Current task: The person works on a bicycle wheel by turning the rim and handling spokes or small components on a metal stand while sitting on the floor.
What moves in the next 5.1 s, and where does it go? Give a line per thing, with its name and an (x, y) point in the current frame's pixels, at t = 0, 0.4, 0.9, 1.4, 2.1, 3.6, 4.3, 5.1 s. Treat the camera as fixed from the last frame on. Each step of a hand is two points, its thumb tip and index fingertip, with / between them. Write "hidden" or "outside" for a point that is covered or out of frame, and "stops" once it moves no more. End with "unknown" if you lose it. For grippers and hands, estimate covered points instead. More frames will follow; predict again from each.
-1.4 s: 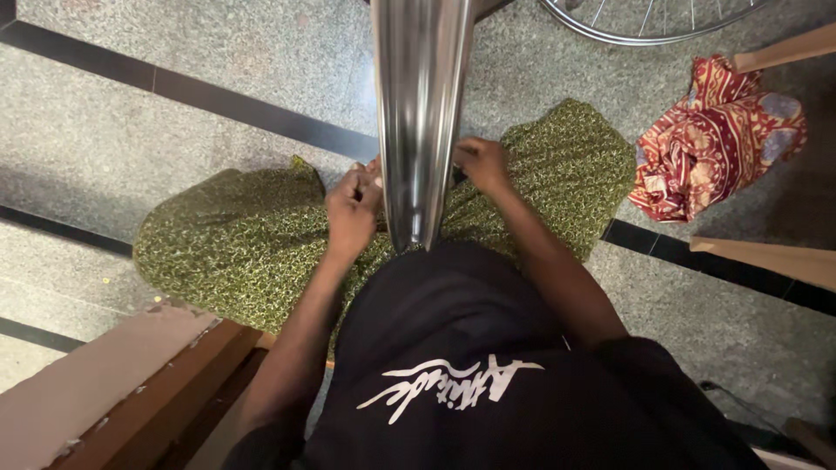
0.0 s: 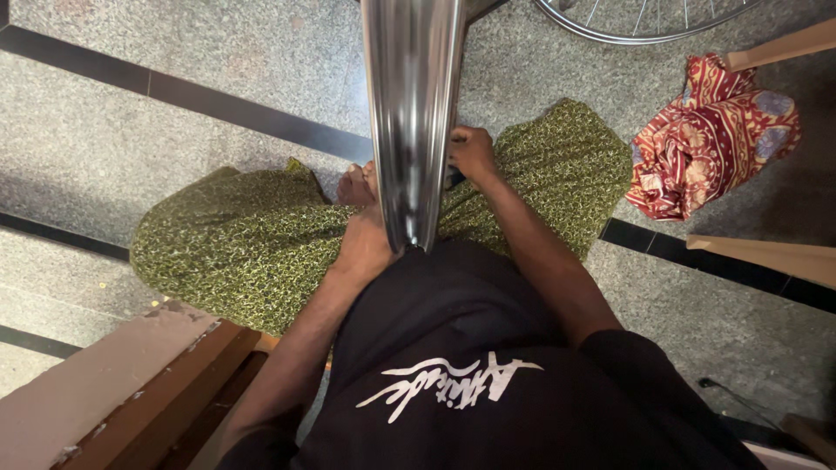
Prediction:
chrome bicycle wheel: (413, 111) (413, 110) (418, 111) (421, 112) (416, 114) (407, 119) (408, 82) outside
left hand: (404, 226)/(400, 215) (403, 228)/(399, 214) (405, 226)/(401, 205) (404, 225)/(401, 207) (408, 238)/(407, 218) (410, 246)/(407, 232) (412, 191)/(398, 135) outside
right hand: (446, 143)/(444, 146) (447, 145)/(444, 146) (443, 145)/(439, 140) (443, 146)/(440, 142) (443, 146)/(440, 144) (442, 143)/(443, 143) (440, 134)/(466, 115) (436, 8)/outside

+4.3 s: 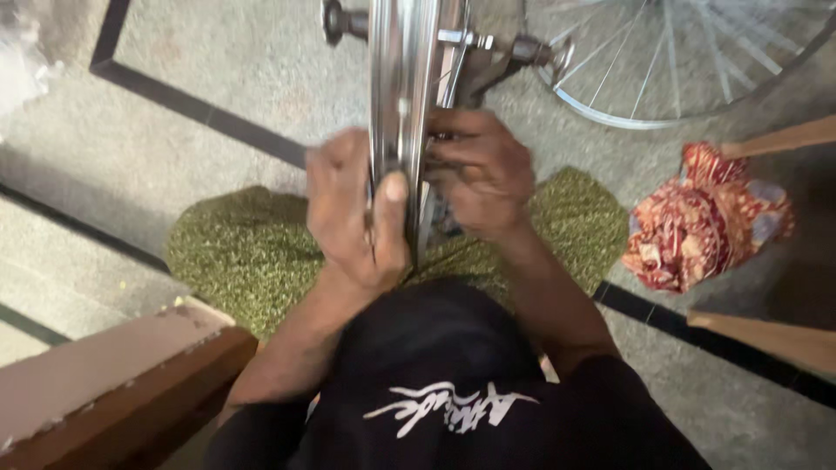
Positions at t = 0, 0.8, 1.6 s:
chrome bicycle wheel: (401, 111) outside (423, 47)
left hand: (392, 183)/(388, 145) (379, 34)/outside outside
right hand: (427, 157)/(445, 142) (421, 61)/(401, 27) outside

